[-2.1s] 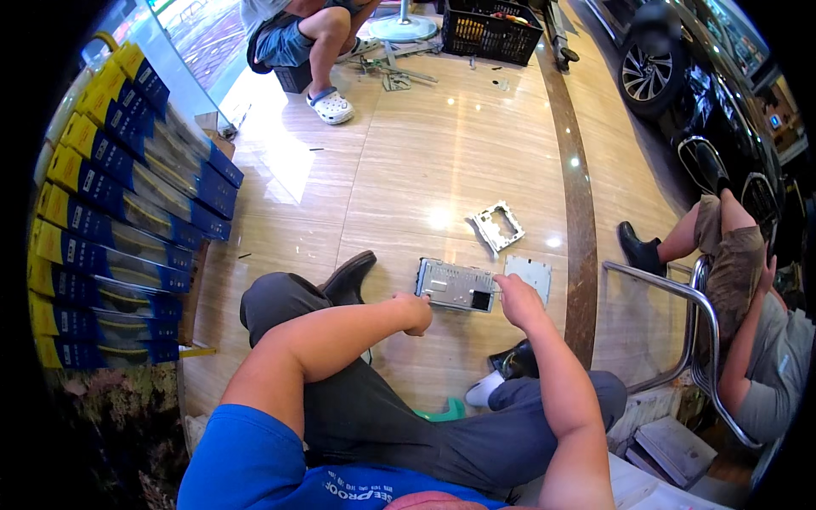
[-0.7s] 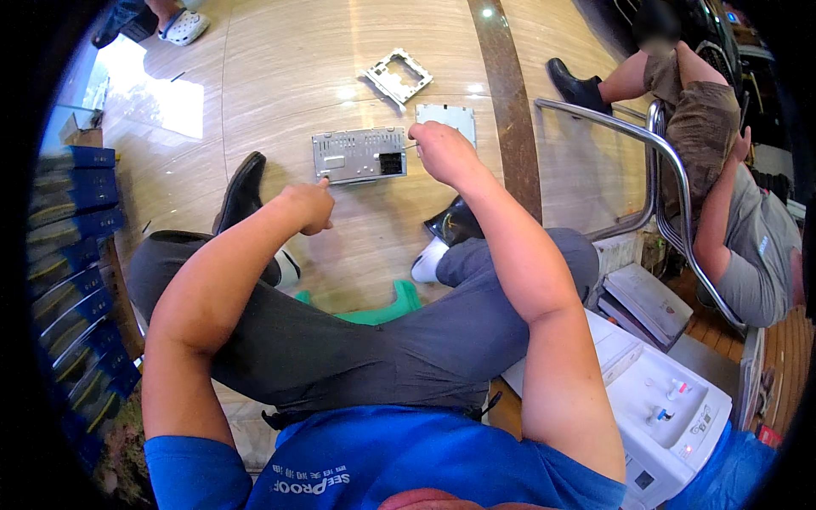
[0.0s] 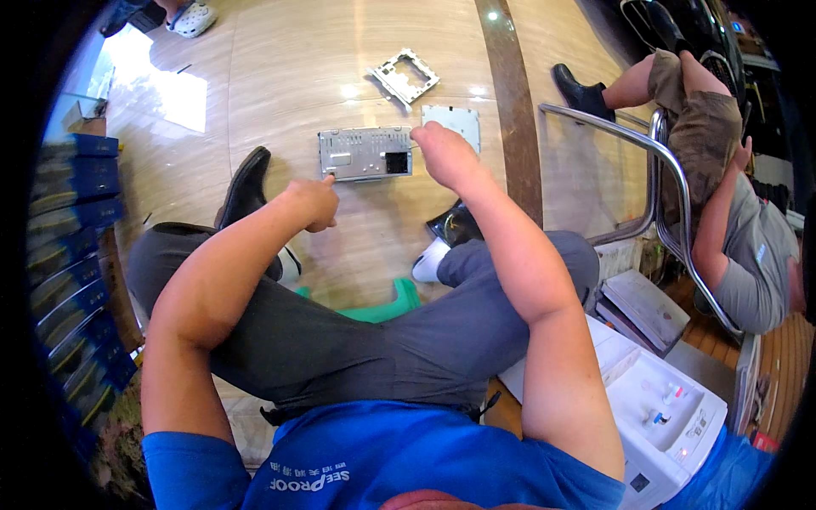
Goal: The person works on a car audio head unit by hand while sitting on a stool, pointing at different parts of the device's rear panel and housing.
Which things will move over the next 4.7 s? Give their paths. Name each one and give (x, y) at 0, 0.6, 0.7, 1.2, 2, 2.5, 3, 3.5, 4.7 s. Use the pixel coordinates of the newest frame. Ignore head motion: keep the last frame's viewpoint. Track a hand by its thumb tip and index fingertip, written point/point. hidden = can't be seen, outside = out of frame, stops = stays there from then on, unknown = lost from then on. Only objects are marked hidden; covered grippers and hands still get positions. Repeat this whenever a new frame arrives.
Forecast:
thin metal screwdriver: (412, 147) (407, 144) (409, 141) (410, 146) (414, 147) (412, 147) (412, 149) (401, 138) (459, 175)
left hand: (330, 225)/(324, 207) (337, 225)/(336, 205) (340, 225)/(338, 205) (336, 225)/(335, 207) (336, 225)/(337, 204) (337, 224)/(336, 206) (335, 225)/(333, 208) (328, 223)/(323, 205) (345, 218)/(344, 196)
right hand: (427, 146)/(421, 144) (421, 145)/(415, 141) (424, 143)/(415, 138) (423, 148)/(414, 142) (428, 147)/(421, 140) (426, 147)/(422, 144) (423, 147)/(421, 146) (417, 145)/(413, 142) (477, 187)/(473, 184)

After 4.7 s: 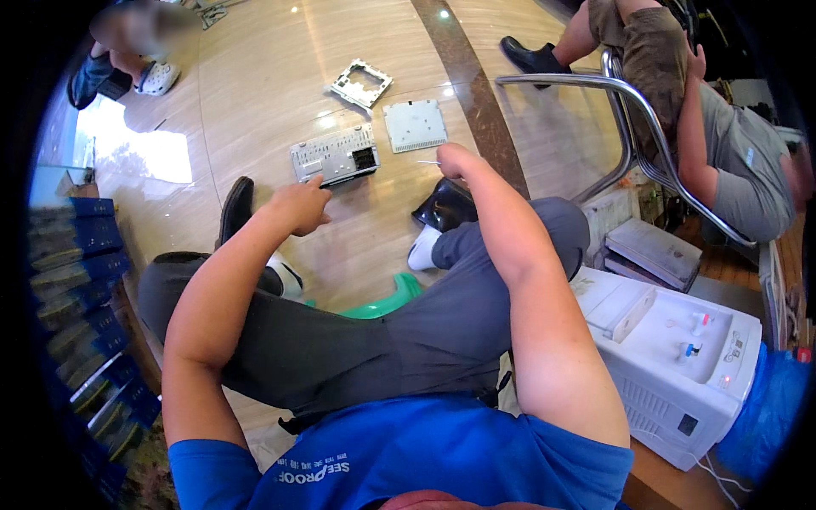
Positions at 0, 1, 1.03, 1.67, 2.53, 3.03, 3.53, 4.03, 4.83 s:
thin metal screwdriver: (428, 162) (435, 151) (437, 148) (424, 135) (429, 128) (423, 125) (426, 132) (351, 65) (350, 64)
left hand: (326, 221)/(321, 203) (317, 235)/(314, 213) (318, 235)/(314, 212) (315, 241)/(313, 217) (314, 241)/(310, 222) (314, 242)/(308, 226) (313, 242)/(310, 221) (328, 138)/(324, 119) (323, 89)/(325, 114)
right hand: (448, 168)/(444, 167) (435, 157)/(434, 156) (433, 156)/(433, 155) (424, 145)/(424, 147) (427, 132)/(429, 132) (428, 136)/(427, 136) (428, 136)/(428, 131) (341, 100)/(336, 77) (332, 98)/(330, 87)

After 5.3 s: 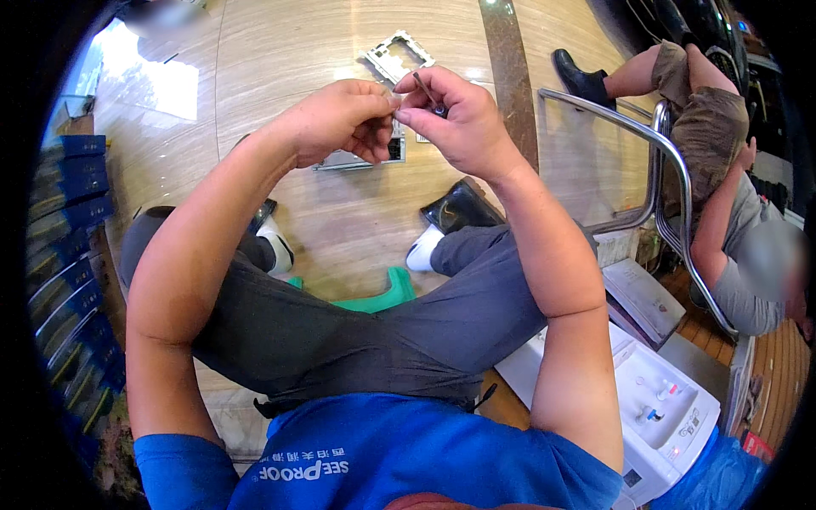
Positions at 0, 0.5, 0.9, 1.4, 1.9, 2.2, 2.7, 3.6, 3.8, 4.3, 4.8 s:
thin metal screwdriver: (426, 91) (419, 86) (425, 78) (409, 99) (404, 117) (405, 115) (401, 118) stops
left hand: (396, 98)/(389, 123) (392, 89)/(392, 112) (350, 162)/(346, 154) (308, 213)/(308, 200) (308, 217)/(311, 208) (314, 215)/(314, 205) (311, 216)/(324, 202) (323, 212)/(327, 199) (315, 212)/(329, 192) (317, 210)/(332, 192) (324, 210)/(332, 192)
right hand: (401, 114)/(399, 92) (402, 103)/(404, 99) (412, 97)/(415, 98) (410, 115)/(415, 117) (410, 118)/(417, 119) stops

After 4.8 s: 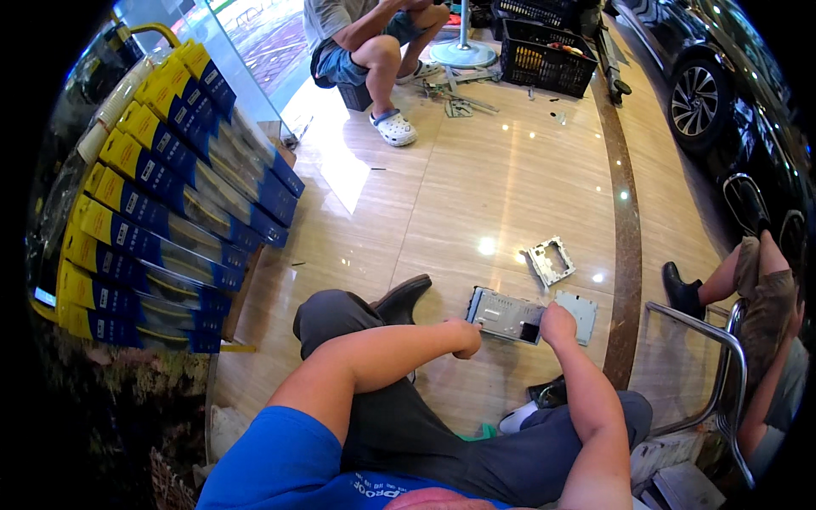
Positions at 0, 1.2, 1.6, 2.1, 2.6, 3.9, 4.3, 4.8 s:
thin metal screwdriver: (539, 306) (538, 307) (553, 292) (562, 299) (562, 314) (550, 310) stops
left hand: (462, 356)/(471, 346) (462, 358)/(470, 348) (453, 355)/(453, 345) stops
right hand: (549, 315)/(551, 315) (549, 315)/(551, 316) (559, 310)/(559, 305) (581, 318)/(575, 312) (570, 313)/(566, 308) (563, 312)/(560, 310) (560, 312)/(558, 309) (560, 310)/(556, 297)

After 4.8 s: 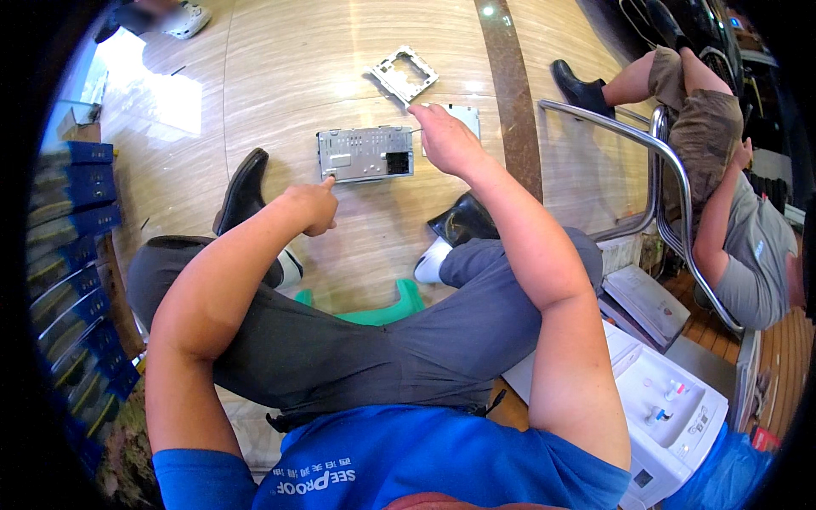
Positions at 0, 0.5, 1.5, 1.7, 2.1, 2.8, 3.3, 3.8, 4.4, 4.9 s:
right hand: (426, 126)/(415, 111) (429, 126)/(417, 110) (425, 125)/(415, 105) (425, 126)/(415, 106) (427, 127)/(416, 104) (421, 123)/(411, 103) (417, 126)/(411, 118) (414, 132)/(409, 122) (408, 134)/(404, 124) (420, 128)/(405, 111)

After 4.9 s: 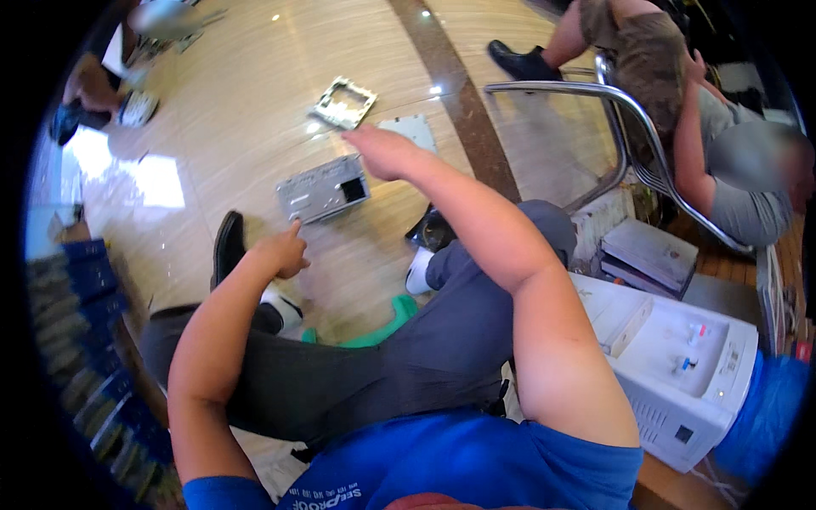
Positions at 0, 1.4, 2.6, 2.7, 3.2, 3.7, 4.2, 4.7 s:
left hand: (305, 266)/(298, 253) (316, 262)/(310, 247) stops

